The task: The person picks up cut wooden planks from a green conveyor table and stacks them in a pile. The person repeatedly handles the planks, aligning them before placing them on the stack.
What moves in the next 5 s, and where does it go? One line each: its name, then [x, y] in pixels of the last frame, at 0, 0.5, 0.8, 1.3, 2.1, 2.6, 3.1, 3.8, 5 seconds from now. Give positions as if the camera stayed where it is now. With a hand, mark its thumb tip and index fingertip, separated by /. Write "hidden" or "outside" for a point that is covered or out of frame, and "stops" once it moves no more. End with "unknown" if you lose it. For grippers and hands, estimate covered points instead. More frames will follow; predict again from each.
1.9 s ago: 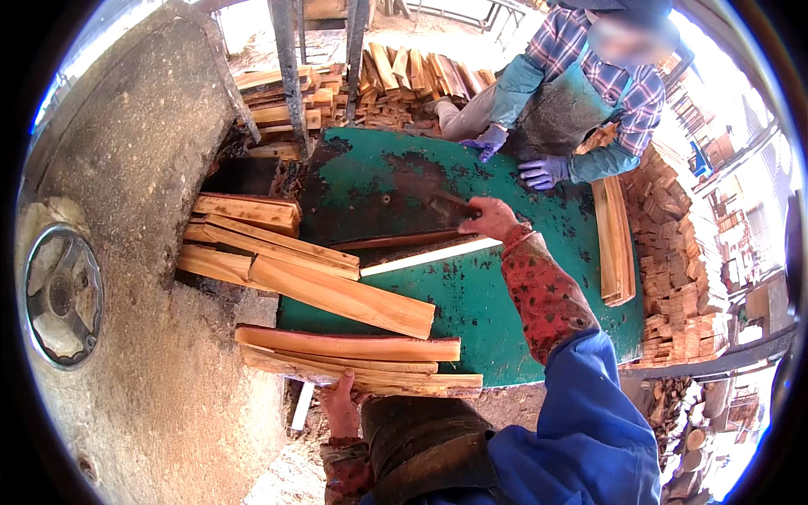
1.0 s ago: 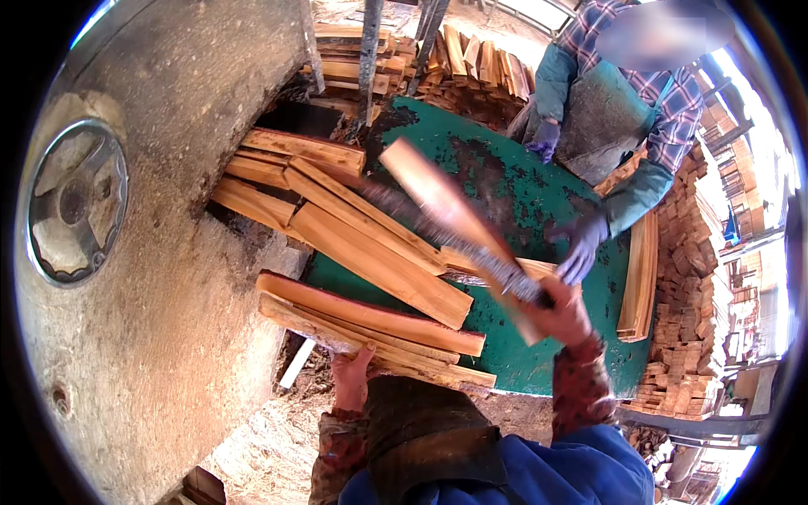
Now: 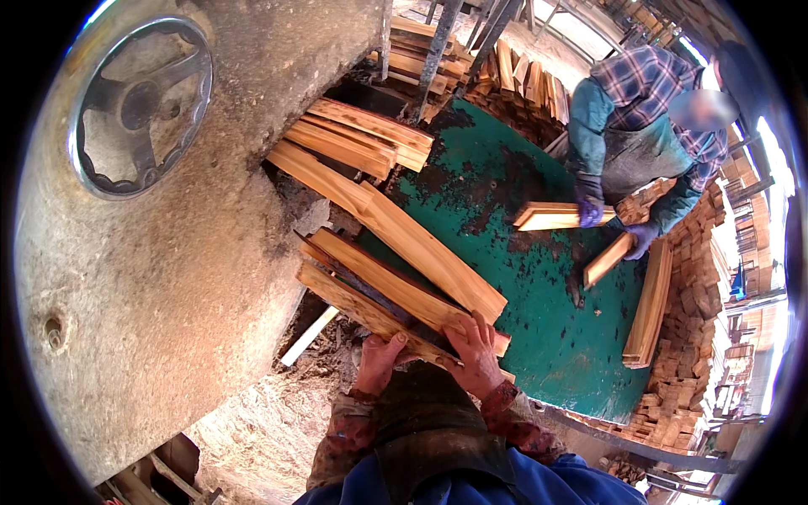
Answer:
bundle of wooden planks: [394, 318] [391, 313] [390, 309] [392, 310] [397, 313] [389, 309] [376, 307] [389, 305] [397, 311]
bark-edged wood offcuts: [391, 293] [388, 306] [390, 303] [392, 308] [390, 308] [377, 317] [370, 314] hidden hidden
wide light plank: [432, 252] [429, 258] [410, 296] [417, 303] [421, 306] hidden hidden hidden hidden
wide tan plank: [318, 177] [318, 177] [330, 186] [402, 237] [422, 247] stops
narrow light plank: hidden hidden hidden [317, 173] [369, 233] [381, 284] [375, 283] [377, 284] hidden
thin wood strip: hidden hidden hidden hidden hidden [306, 162] [306, 162] [328, 171] [450, 338]
left hand: [403, 334]/[404, 321] [413, 323]/[410, 322] [415, 322]/[413, 320] [417, 326]/[412, 318] [415, 326]/[413, 324] [412, 323]/[410, 323] [415, 322]/[409, 318] [419, 323]/[413, 319] [400, 323]/[391, 319]
right hand: [446, 359]/[450, 327] [427, 308]/[429, 283] [374, 236]/[376, 204] [385, 223]/[389, 218] [467, 306]/[469, 298] [467, 367]/[461, 345] [413, 326]/[407, 303] [355, 192]/[356, 182] [483, 318]/[482, 295]

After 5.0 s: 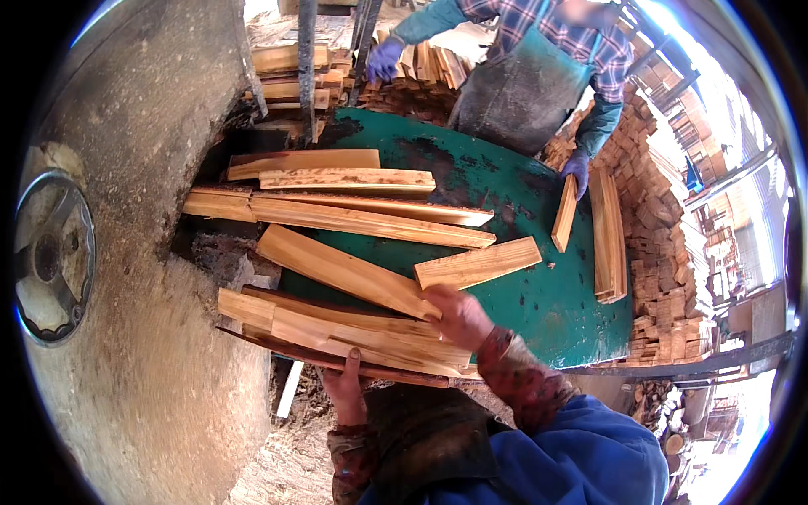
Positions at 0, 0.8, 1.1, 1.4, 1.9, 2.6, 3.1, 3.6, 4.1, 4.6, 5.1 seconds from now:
wide tan plank: [347, 271] [347, 271] [347, 271] [347, 271] [343, 266] [353, 319] stops
short wide plank: [480, 264] [446, 291] [392, 297] [327, 314] [338, 317] hidden hidden hidden hidden hidden hidden
long pale plank: [217, 206] [217, 206] [217, 206] [217, 206] [217, 206] [217, 206] [255, 221] [247, 223] [243, 229] [280, 214] [294, 220]
right hand: [432, 317]/[422, 295] [461, 295]/[457, 275] [413, 296]/[404, 273] [332, 320]/[325, 296] [381, 307]/[378, 268] [483, 266]/[483, 245] [340, 213]/[342, 190] [351, 230]/[340, 190] [325, 222]/[300, 205] [350, 209]/[325, 192] [340, 214]/[316, 196]

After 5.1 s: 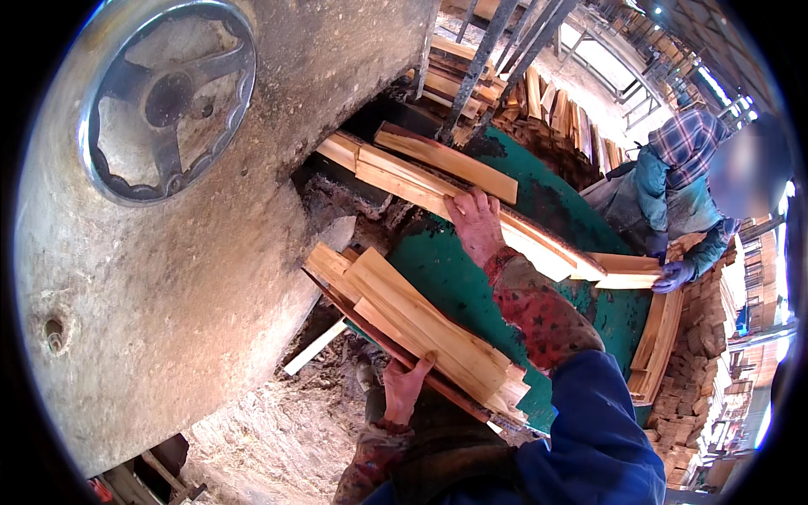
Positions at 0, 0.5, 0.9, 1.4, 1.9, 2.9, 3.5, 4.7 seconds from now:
thin pale slat: hidden [422, 216] [422, 281] [434, 340] hidden hidden hidden hidden
long pale plank: [465, 217] [487, 267] stops
right hand: [461, 223]/[449, 197] [471, 241]/[475, 239] [467, 300]/[467, 292] [441, 351]/[442, 332] [448, 382]/[459, 343] [427, 383]/[446, 340] [426, 380]/[445, 339] [437, 382]/[444, 343]

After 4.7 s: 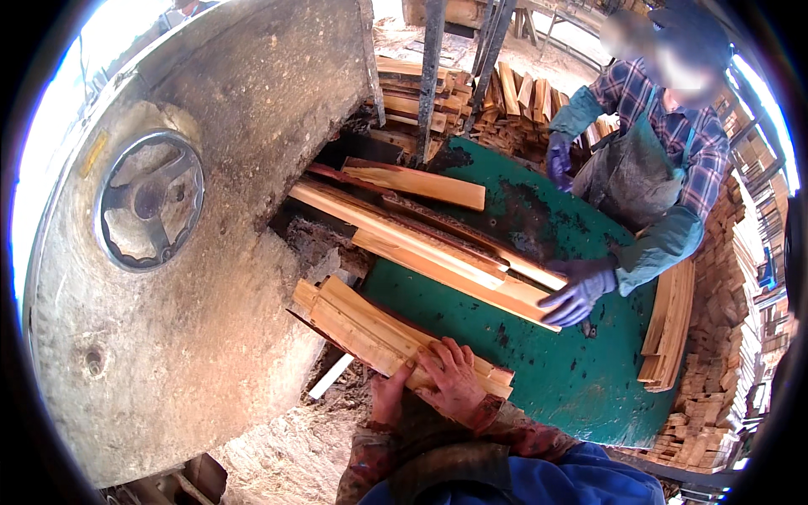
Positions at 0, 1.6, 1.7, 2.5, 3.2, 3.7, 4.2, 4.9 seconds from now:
bundle of wooden planks: [394, 341] [401, 353] [403, 353] [403, 350] [401, 353] [396, 356] [403, 355] [404, 360]
dark bark slabs: [414, 183] [384, 177] [390, 176] [412, 157] [448, 246] [392, 349] [406, 358] [407, 362]
long bark-edged plank: hidden [468, 243] [468, 243] [468, 243] [468, 243] [468, 243] [475, 263] [473, 270]
right hand: [423, 390]/[422, 353] [429, 187]/[422, 172] [438, 187]/[431, 172] [446, 179]/[450, 173] [510, 291]/[507, 276] [450, 381]/[452, 356] [520, 275]/[518, 251] [512, 276]/[502, 246]

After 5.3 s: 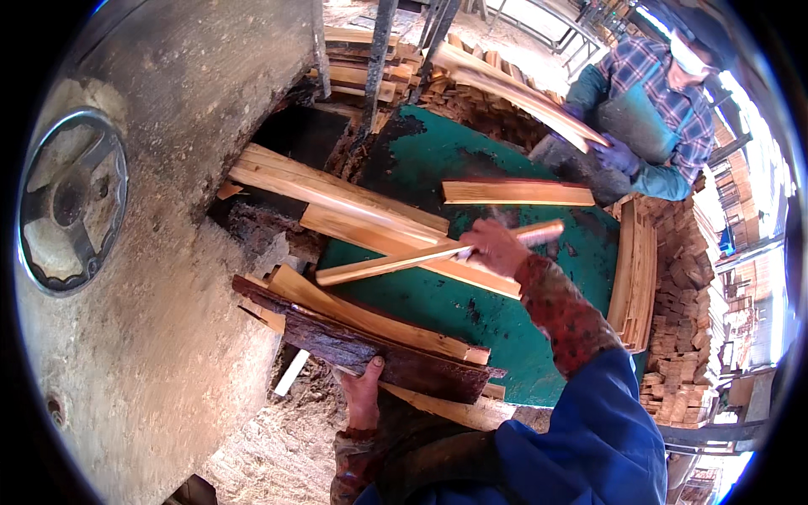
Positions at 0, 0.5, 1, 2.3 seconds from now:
bundle of wooden planks: [369, 343] [369, 344] [370, 342] [348, 336]
dark bark slabs: [372, 346] [368, 348] [369, 347] [349, 338]
long bark-edged plank: [439, 252] [388, 297] [397, 294] hidden
left hand: [375, 359]/[359, 346] [372, 357]/[359, 347] [374, 357]/[359, 344] [391, 354]/[380, 343]
right hand: [470, 256]/[466, 245] [412, 321]/[417, 283] [417, 315]/[418, 300] [290, 244]/[281, 220]

